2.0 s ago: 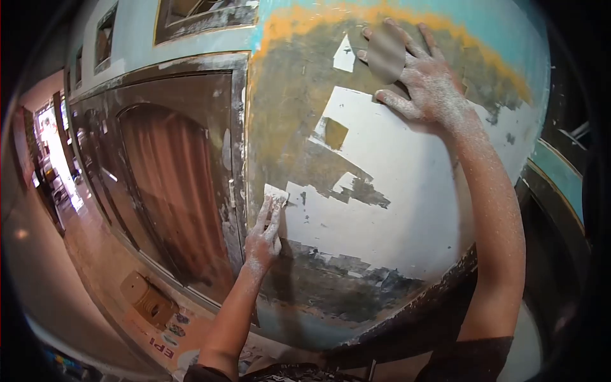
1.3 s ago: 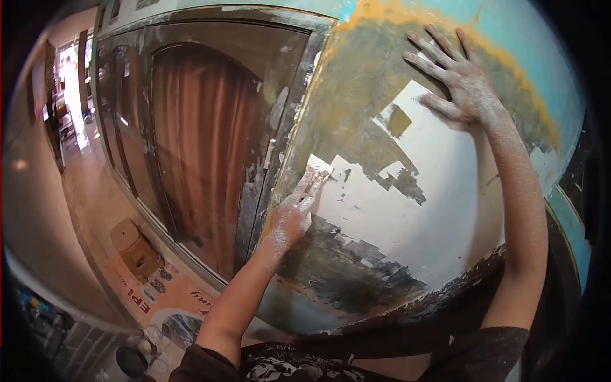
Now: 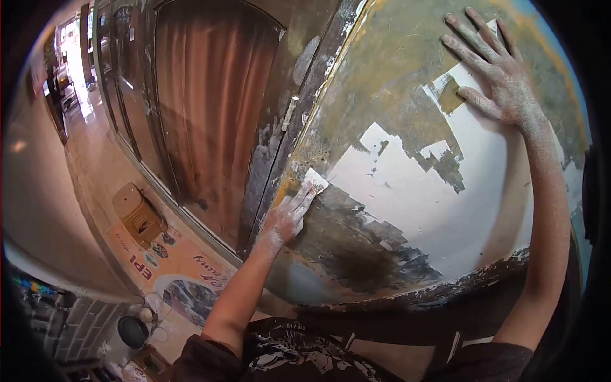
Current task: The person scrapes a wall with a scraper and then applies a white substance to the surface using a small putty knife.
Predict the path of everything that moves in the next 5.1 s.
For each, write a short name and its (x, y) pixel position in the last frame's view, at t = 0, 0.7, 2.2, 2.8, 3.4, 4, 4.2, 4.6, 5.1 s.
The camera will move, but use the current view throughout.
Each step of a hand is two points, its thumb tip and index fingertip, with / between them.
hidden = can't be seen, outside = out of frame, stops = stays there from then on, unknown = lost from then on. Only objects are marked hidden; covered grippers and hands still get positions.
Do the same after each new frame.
paint-stained metal scraper: (311, 188) (309, 185) (314, 179) (316, 173) (318, 170) (324, 164) (324, 162) (323, 163) (330, 153)
left hand: (296, 215)/(311, 190) (292, 214)/(310, 188) (295, 208)/(314, 183) (297, 204)/(316, 178) (303, 198)/(322, 171) (308, 194)/(328, 167) (308, 193)/(330, 166) (309, 192)/(329, 165) (313, 184)/(334, 156)
right hand: (458, 88)/(446, 34) (462, 93)/(452, 44) (463, 83)/(449, 37) (466, 85)/(451, 37) (465, 84)/(451, 36) (465, 81)/(452, 36) (460, 85)/(446, 40) (435, 103)/(419, 68) (435, 104)/(422, 71)

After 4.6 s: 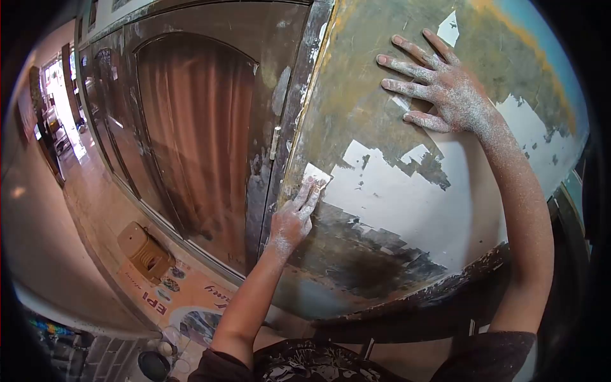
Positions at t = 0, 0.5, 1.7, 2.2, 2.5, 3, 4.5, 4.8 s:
paint-stained metal scraper: (313, 183) (318, 174) (321, 169) (328, 156) (332, 151) (330, 156) (304, 211) (306, 208)
left hand: (304, 212)/(319, 185) (306, 205)/(322, 176) (307, 203)/(325, 169) (312, 195)/(331, 160) (316, 189)/(335, 155) (316, 189)/(336, 157) (295, 236)/(308, 213) (296, 234)/(309, 211)

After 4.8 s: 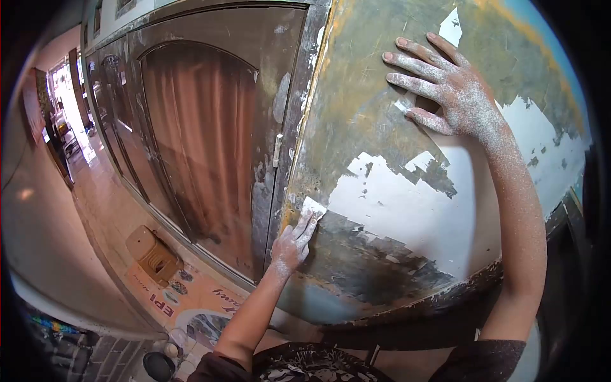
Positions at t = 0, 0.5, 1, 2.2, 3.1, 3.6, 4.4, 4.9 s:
paint-stained metal scraper: (310, 215) (314, 210) (313, 210) (313, 202) (316, 195) (318, 192) (319, 187) (321, 184)
left hand: (301, 241)/(314, 218) (305, 237)/(317, 212) (304, 236)/(316, 211) (304, 229)/(317, 204) (307, 224)/(321, 198) (309, 222)/(324, 194) (311, 216)/(325, 189) (312, 215)/(327, 186)

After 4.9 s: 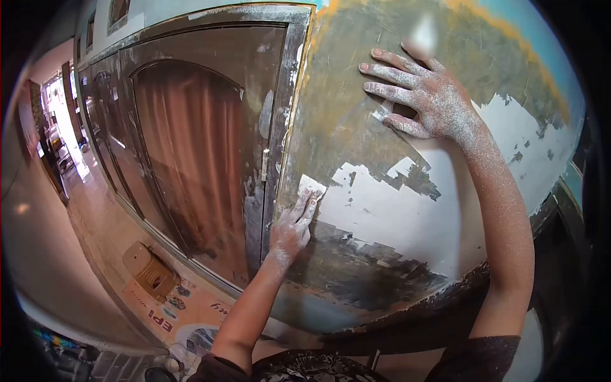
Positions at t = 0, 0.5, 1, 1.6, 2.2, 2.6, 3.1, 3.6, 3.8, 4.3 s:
paint-stained metal scraper: (308, 195) (314, 185) (319, 178) (311, 186) (303, 218) (303, 216) (306, 210) (307, 209) (306, 208) (308, 203)
left hand: (302, 225)/(314, 197) (306, 220)/(319, 187) (310, 212)/(324, 181) (303, 220)/(317, 189) (296, 245)/(306, 220) (295, 244)/(308, 218) (297, 237)/(311, 211) (298, 236)/(312, 211) (299, 236)/(312, 210) (301, 233)/(314, 205)

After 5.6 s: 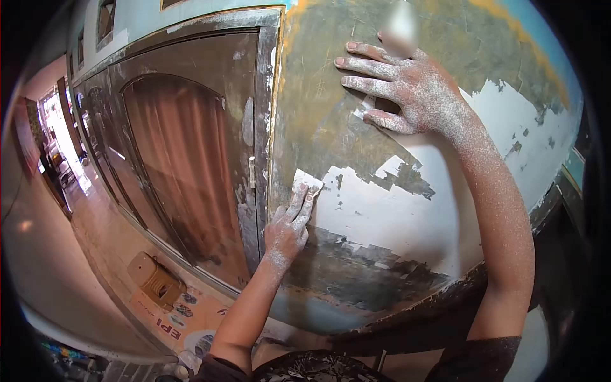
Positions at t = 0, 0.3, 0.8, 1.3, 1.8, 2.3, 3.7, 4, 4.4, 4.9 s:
paint-stained metal scraper: (305, 190) (306, 188) (308, 183) (311, 175) (313, 171) (305, 166) (540, 46) (520, 18) (523, 27) (523, 28)
left hand: (295, 224)/(309, 195) (298, 223)/(310, 192) (300, 220)/(314, 186) (300, 212)/(316, 178) (301, 209)/(317, 176) (289, 203)/(310, 170) (388, 10)/outside unknown

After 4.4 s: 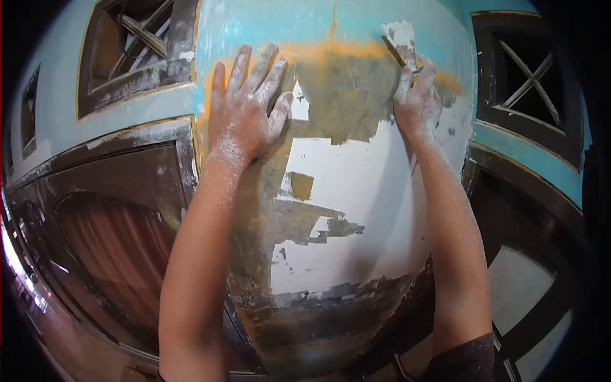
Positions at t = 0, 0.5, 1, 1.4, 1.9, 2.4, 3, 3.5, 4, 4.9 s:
paint-stained metal scraper: (406, 52) (406, 53) (407, 52) (418, 62) (457, 106) (460, 114) (459, 110) (461, 112) stops
left hand: (284, 94)/(279, 58) (299, 58)/(307, 34) (300, 65)/(302, 37) (296, 64)/(306, 39) (295, 65)/(305, 39) (293, 65)/(304, 39) (292, 64)/(304, 39) (351, 55)/(358, 32) (364, 55)/(368, 31) (358, 54)/(364, 33)
right hand: (406, 70)/(420, 57) (407, 72)/(422, 61) (407, 71)/(423, 61) (422, 80)/(432, 55) (460, 118)/(460, 104) (462, 124)/(462, 114) (461, 122)/(460, 109) (464, 123)/(464, 117) (464, 127)/(460, 117) (463, 132)/(461, 121)

